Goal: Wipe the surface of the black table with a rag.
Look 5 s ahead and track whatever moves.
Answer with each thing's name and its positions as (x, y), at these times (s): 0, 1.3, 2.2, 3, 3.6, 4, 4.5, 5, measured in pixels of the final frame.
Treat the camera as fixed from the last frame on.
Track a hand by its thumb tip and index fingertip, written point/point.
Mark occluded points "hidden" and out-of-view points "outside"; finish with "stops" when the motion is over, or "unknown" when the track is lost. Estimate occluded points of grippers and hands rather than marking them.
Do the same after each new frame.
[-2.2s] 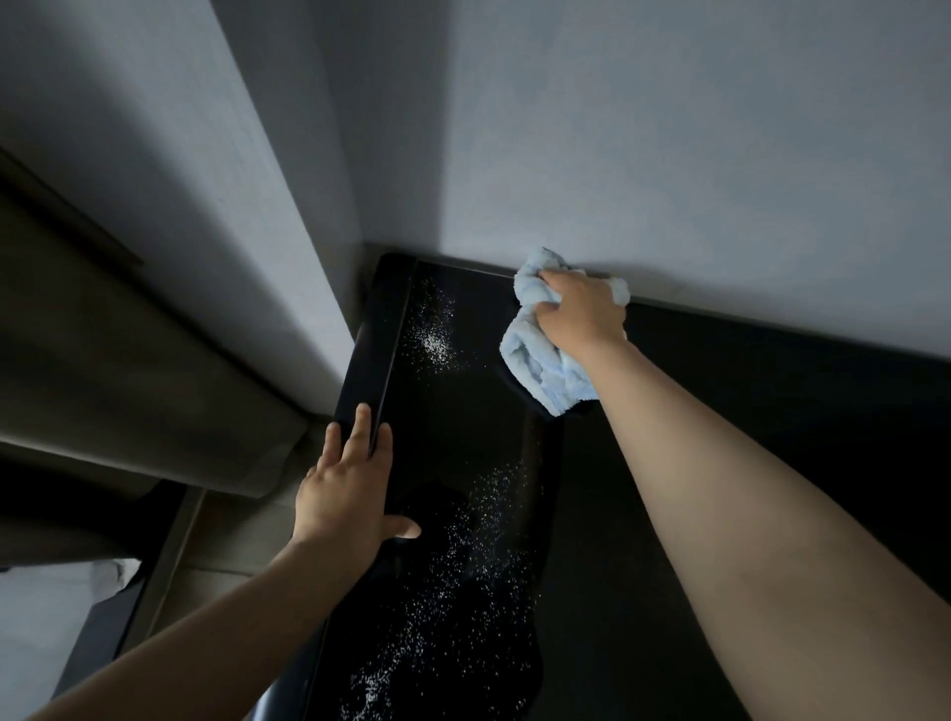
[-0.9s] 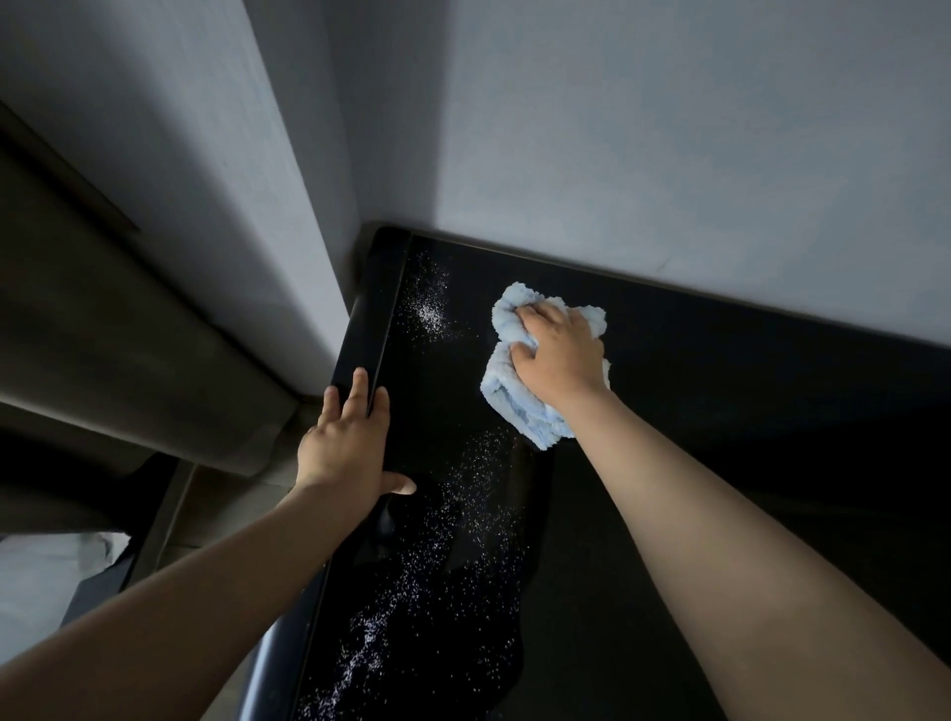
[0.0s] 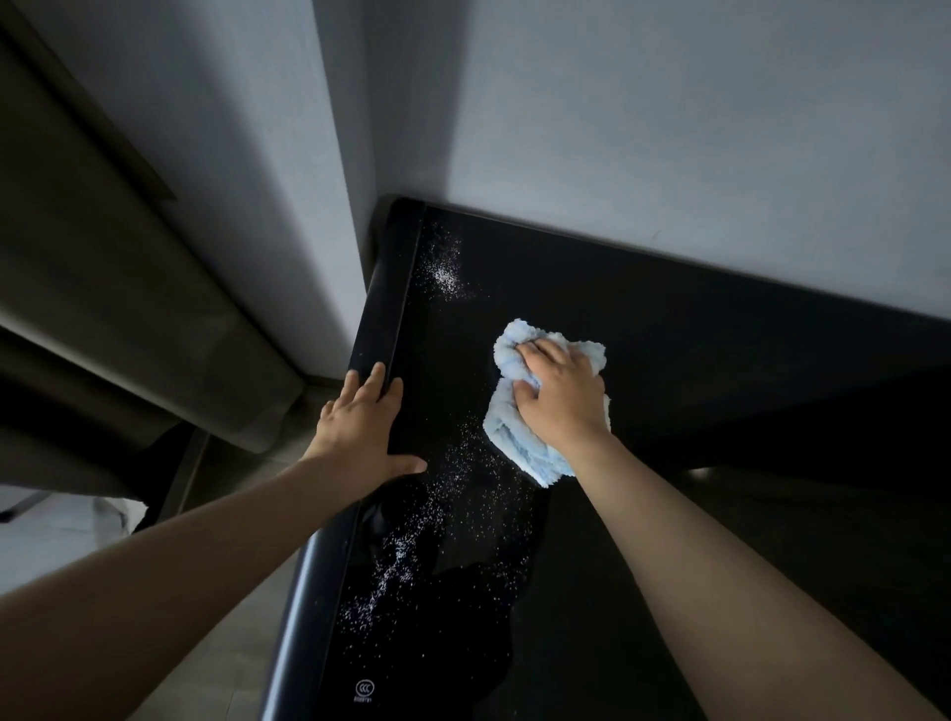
light blue rag: (538, 401) (526, 528) (506, 693) outside (542, 718) (548, 494) (529, 337) (514, 273)
left hand: (430, 460)/(399, 368) (390, 655)/(365, 479) (382, 657)/(362, 482) (381, 655)/(363, 483) (355, 566)/(324, 474) (379, 465)/(361, 397) (401, 406)/(378, 336) (397, 428)/(376, 368)
right hand: (519, 382)/(523, 345) (509, 508)/(516, 461) (495, 675)/(502, 607) outside (565, 681)/(569, 610) (560, 457)/(565, 408) (541, 306)/(536, 272) (517, 239)/(512, 219)

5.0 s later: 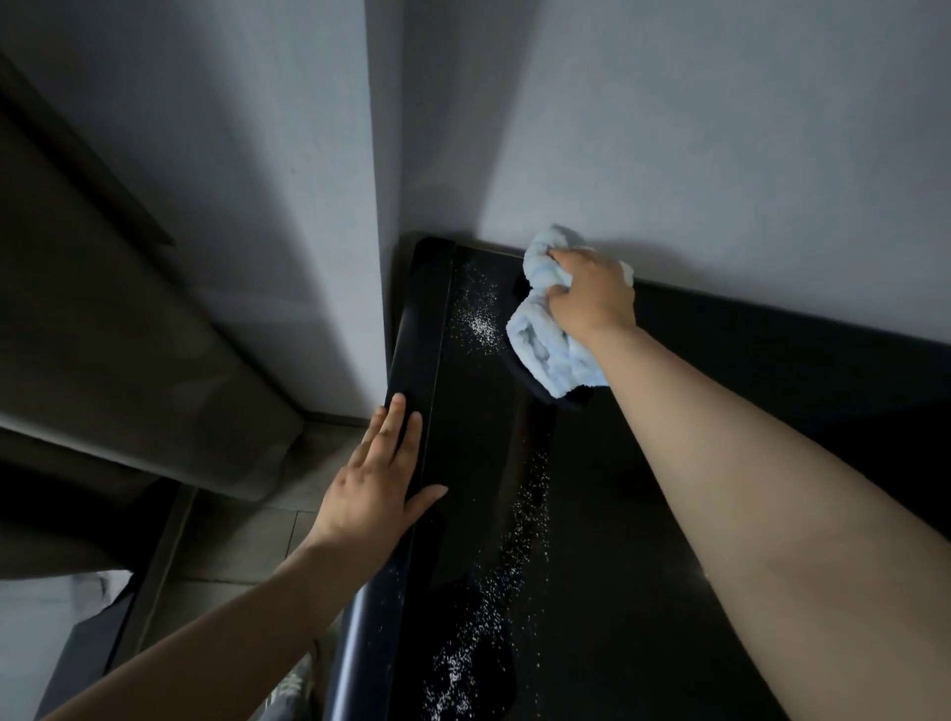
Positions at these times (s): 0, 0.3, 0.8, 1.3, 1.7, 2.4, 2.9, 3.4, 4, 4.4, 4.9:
light blue rag: (557, 320) (549, 318) (549, 344) (551, 375) (552, 401) (551, 472) (550, 527) (548, 598) outside outside outside
left hand: (438, 507)/(409, 434) (443, 484)/(411, 425) (440, 477)/(411, 422) (437, 491)/(412, 426) (435, 493)/(412, 430) (437, 506)/(417, 418) (422, 613)/(412, 488) (421, 611)/(414, 486) (419, 614)/(412, 489) stops
right hand: (563, 283)/(554, 260) (526, 282)/(537, 269) (523, 317)/(529, 288) (522, 350)/(527, 315) (520, 374)/(527, 337) (518, 442)/(527, 405) (518, 496)/(531, 451) (516, 559)/(530, 506) (513, 686)/(526, 616) outside/(526, 696) outside

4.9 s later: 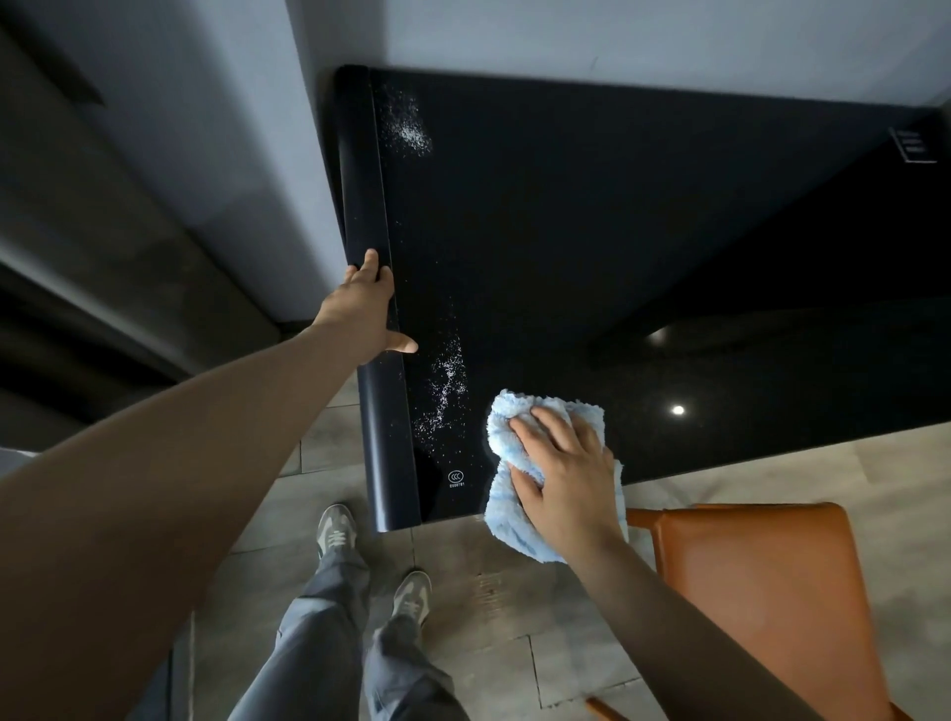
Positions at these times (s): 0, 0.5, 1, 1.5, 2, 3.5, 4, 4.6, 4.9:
light blue rag: (545, 474) (559, 464) (532, 266) (483, 145) (460, 101) (460, 162) (465, 191) (473, 233) (477, 256)
left hand: (416, 346)/(384, 259) (417, 347)/(384, 260) (411, 321)/(384, 261) (384, 232)/(361, 191) (391, 214)/(368, 173) (389, 204)/(366, 164) (389, 208)/(365, 166) (400, 294)/(379, 233) (400, 321)/(381, 253)
right hand: (517, 465)/(515, 423) (574, 433)/(556, 397) (542, 227)/(535, 192) (489, 102)/(480, 67) (451, 67)/(426, 44) (412, 139)/(406, 132) (420, 170)/(414, 162) (427, 208)/(423, 206) (431, 231)/(426, 228)

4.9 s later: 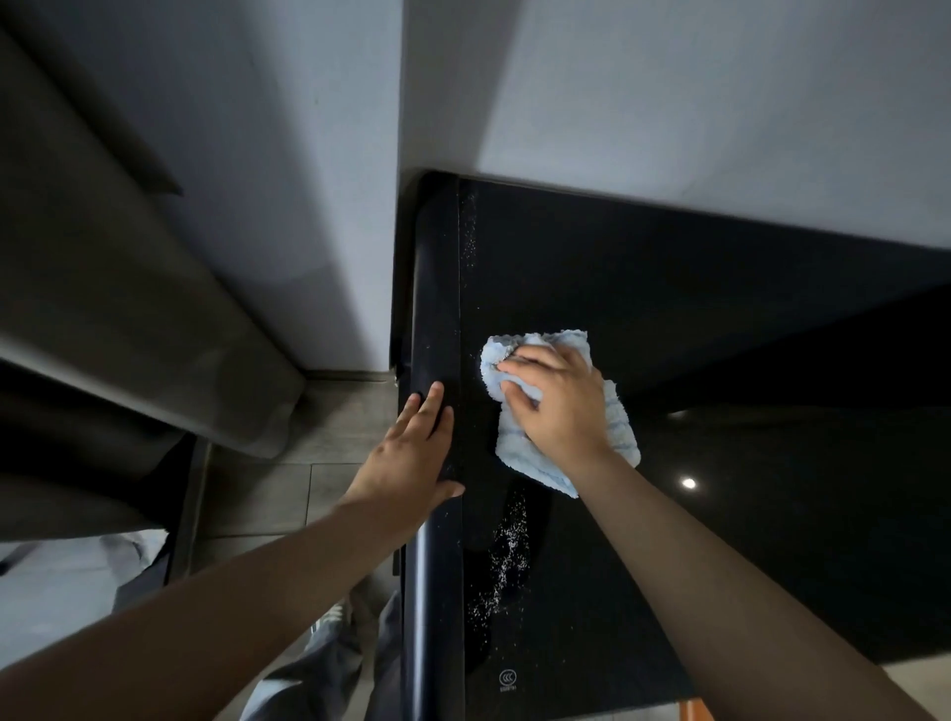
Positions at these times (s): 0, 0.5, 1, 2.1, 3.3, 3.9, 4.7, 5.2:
light blue rag: (554, 410) (556, 468) (557, 515) (565, 648) outside (591, 660) (529, 278) (511, 228)
left hand: (464, 480)/(451, 395) (460, 479)/(448, 398) (459, 477)/(448, 396) (465, 632)/(445, 528) (460, 633)/(439, 534) (440, 608)/(437, 526) (436, 374)/(405, 330) (445, 350)/(418, 317)
right hand: (509, 378)/(501, 365) (512, 432)/(503, 416) (513, 482)/(503, 460) (519, 611)/(508, 582) outside (587, 602)/(566, 560) (515, 237)/(495, 218) (487, 182)/(473, 164)

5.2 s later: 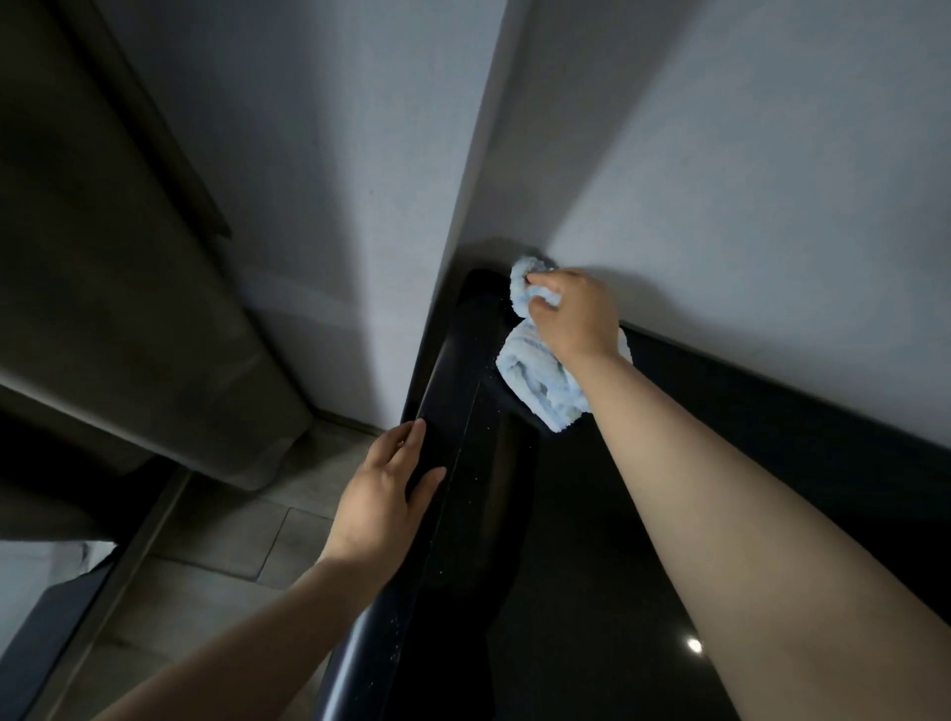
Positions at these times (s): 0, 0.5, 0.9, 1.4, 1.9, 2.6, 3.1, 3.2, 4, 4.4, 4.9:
light blue rag: (550, 348) (549, 348) (545, 372) (535, 412) (525, 460) (502, 550) (485, 631) (485, 651) outside outside outside
left hand: (438, 468)/(421, 419) (441, 470)/(424, 420) (440, 469)/(423, 420) (438, 464)/(421, 417) (422, 492)/(411, 437) (386, 616)/(385, 538) (380, 620)/(383, 542) (380, 620)/(383, 542) (381, 608)/(382, 533) outside/(298, 707) outside
right hand: (537, 296)/(528, 274) (525, 298)/(520, 277) (514, 327)/(512, 301) (500, 367)/(500, 335) (487, 417)/(488, 383) (463, 505)/(465, 463) (442, 582)/(443, 533) (439, 602)/(441, 550) (407, 718)/(416, 653) outside/(399, 715) outside

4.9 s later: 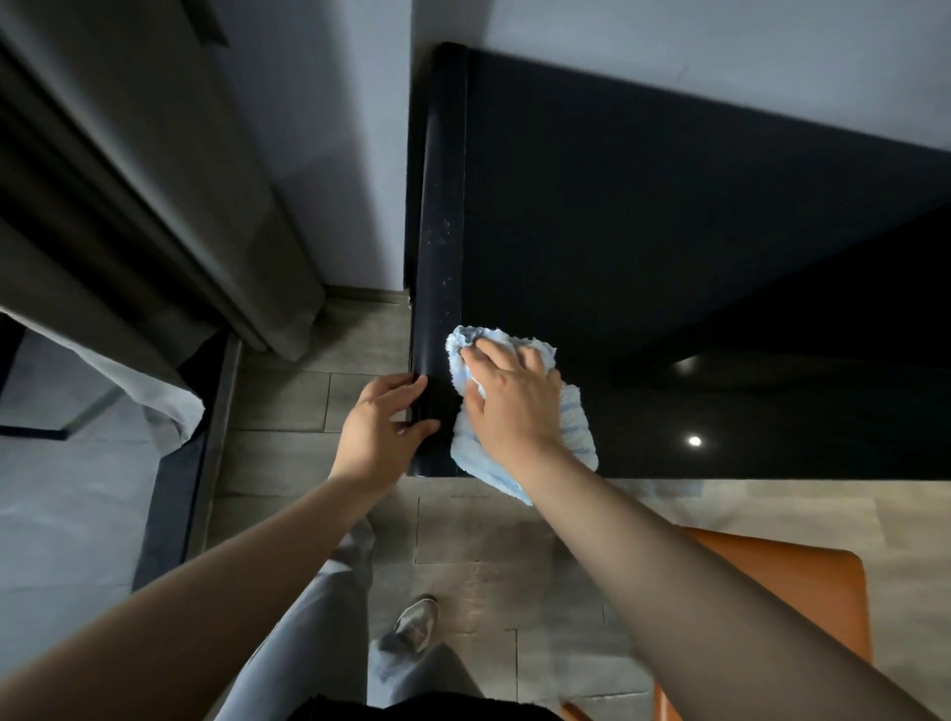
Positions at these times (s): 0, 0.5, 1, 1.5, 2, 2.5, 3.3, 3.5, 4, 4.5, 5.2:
light blue rag: (514, 413) (515, 457) (513, 509) (532, 613) (478, 456) (450, 243) (468, 94) (467, 103) (460, 147) (453, 222) (443, 371)
left hand: (430, 424)/(420, 377) (435, 421)/(420, 373) (434, 420)/(420, 373) (410, 450)/(403, 422) (307, 419)/(304, 369) (257, 235)/(265, 212) (309, 77)/(309, 119) (304, 110)/(299, 130) (301, 139)/(290, 136) (274, 195)/(272, 188) (244, 321)/(250, 296)
right hand: (473, 382)/(471, 349) (472, 434)/(469, 396) (473, 489)/(467, 451) (503, 564)/(478, 519) (457, 398)/(439, 357) (440, 186)/(433, 157) (437, 40)/(439, 36) (435, 62)/(437, 63) (425, 113)/(427, 103) (418, 191)/(421, 178) (404, 344)/(410, 321)

